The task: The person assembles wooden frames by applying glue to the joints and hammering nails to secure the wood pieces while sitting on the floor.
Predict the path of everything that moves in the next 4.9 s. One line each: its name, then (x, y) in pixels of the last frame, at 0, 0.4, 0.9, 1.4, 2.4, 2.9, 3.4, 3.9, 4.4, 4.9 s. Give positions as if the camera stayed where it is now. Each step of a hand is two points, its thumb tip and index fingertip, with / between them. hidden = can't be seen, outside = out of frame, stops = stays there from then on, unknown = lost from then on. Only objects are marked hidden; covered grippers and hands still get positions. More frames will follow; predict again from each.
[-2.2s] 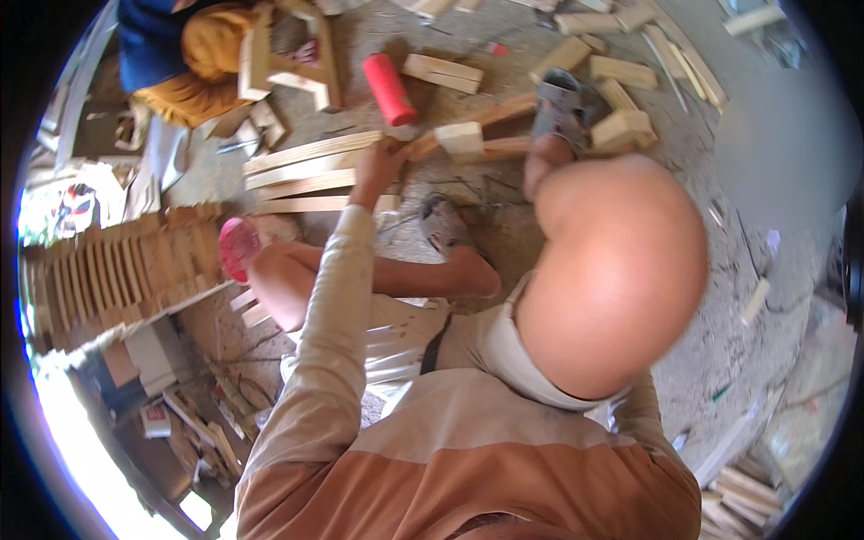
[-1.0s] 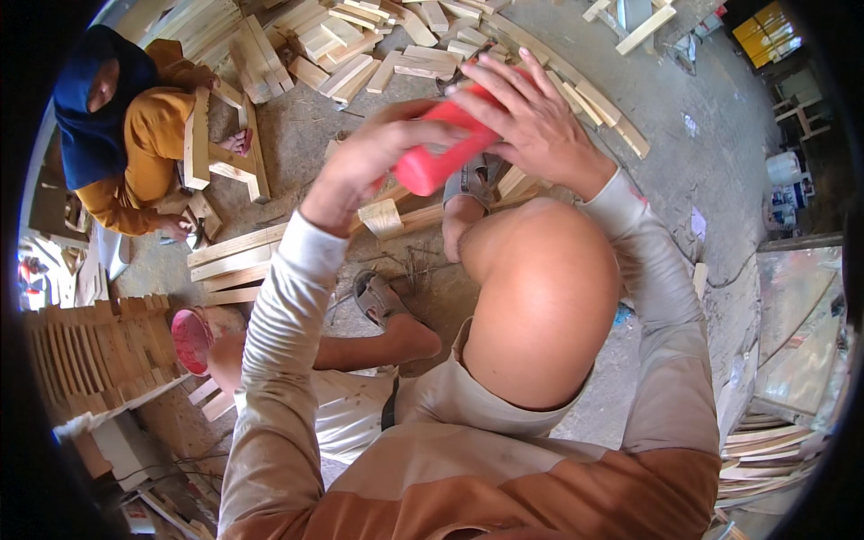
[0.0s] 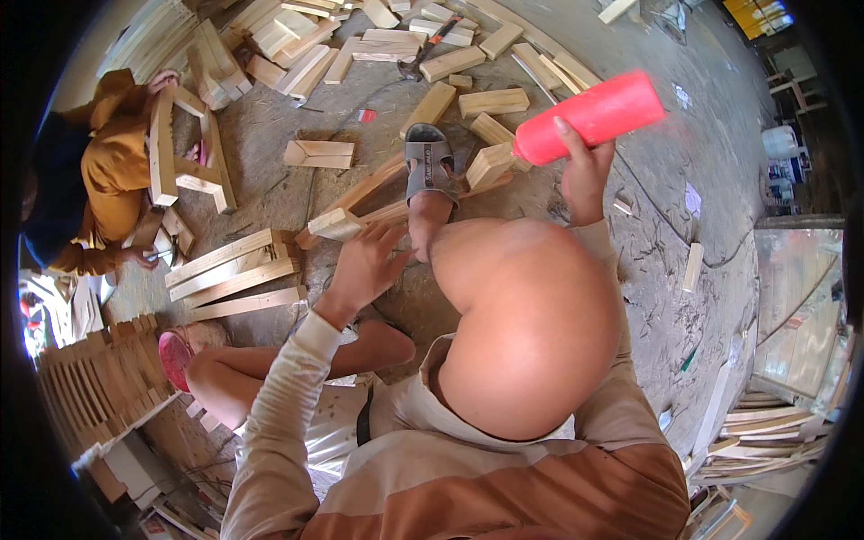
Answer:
red glue bottle: (590, 119) (546, 109) (565, 103) (376, 119) (324, 154) (380, 136) (343, 137) stops
long curved wooden slat: (362, 190) (362, 190) (362, 190) (362, 190) (362, 190) (362, 190) (362, 190) (355, 191) (290, 135) outside
left hand: (407, 254)/(404, 228) (358, 287)/(350, 276) (360, 281)/(349, 269) (367, 267)/(318, 233) (371, 269)/(323, 231) (364, 271)/(319, 235) (338, 265)/(321, 241) (327, 225)/(318, 216) (236, 182)/(221, 170) (327, 174)/(272, 126)
right hand: (563, 120)/(588, 101) (519, 119)/(547, 95) (544, 108)/(573, 87) (373, 151)/(372, 101) (330, 189)/(323, 153) (374, 127)/(375, 126) (373, 120)/(388, 102) (503, 182)/(498, 169) (494, 165)/(478, 133) outside

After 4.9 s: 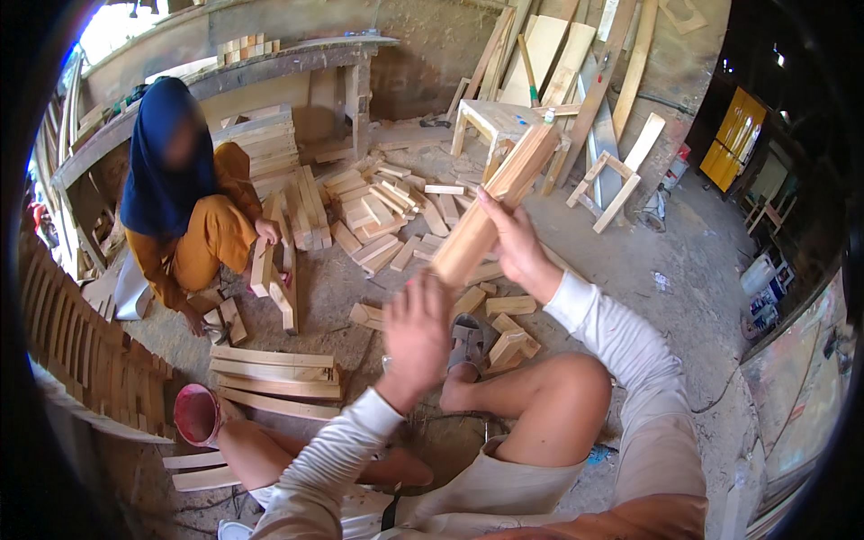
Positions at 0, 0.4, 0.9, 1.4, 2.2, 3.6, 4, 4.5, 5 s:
long curved wooden slat: (489, 213) (509, 248) (453, 327) (468, 333) stops
left hand: (443, 311)/(431, 277) (416, 381)/(406, 349) (370, 373)/(362, 371) (393, 364)/(381, 362) (392, 357)/(378, 356) (387, 359)/(378, 357) (386, 359)/(379, 356) (387, 359)/(380, 355) (380, 367)/(374, 339)
right hand: (483, 196)/(481, 202) (508, 242)/(495, 232) (463, 341)/(455, 312) (465, 347)/(449, 322) stops

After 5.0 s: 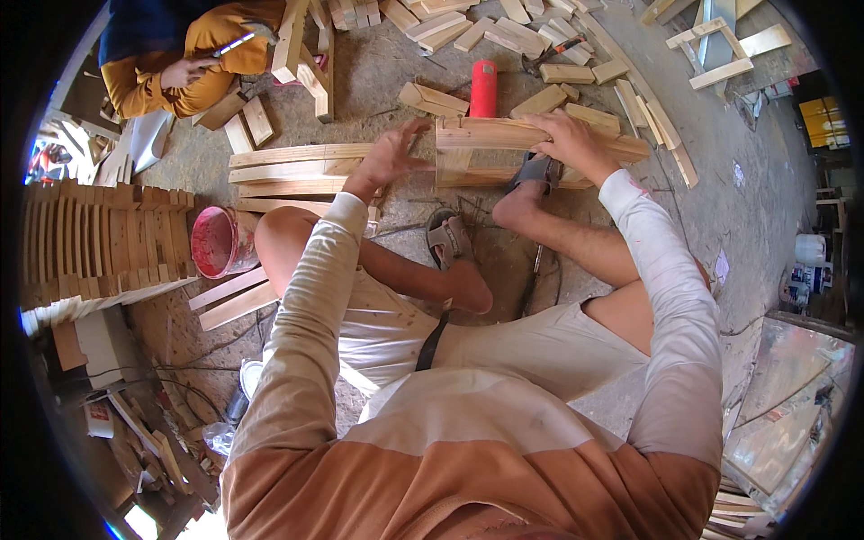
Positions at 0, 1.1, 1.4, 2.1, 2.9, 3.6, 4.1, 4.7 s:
metal claw hammer with black grip: (535, 270) (535, 270) (535, 270) (535, 270) (535, 270) (784, 235) (501, 122) (501, 152)
left hand: (433, 160)/(429, 124) (444, 152)/(439, 148) (442, 151)/(440, 146) (449, 150)/(452, 134) (453, 156)/(456, 138) (451, 157)/(452, 137) (457, 158)/(461, 134) (457, 159)/(463, 133)
right hand: (539, 149)/(526, 116) (539, 148)/(524, 113) (540, 150)/(526, 116) (563, 141)/(545, 104) (621, 274)/(621, 274) (749, 256)/(753, 249) (516, 172)/(535, 172) (518, 192)/(533, 184)

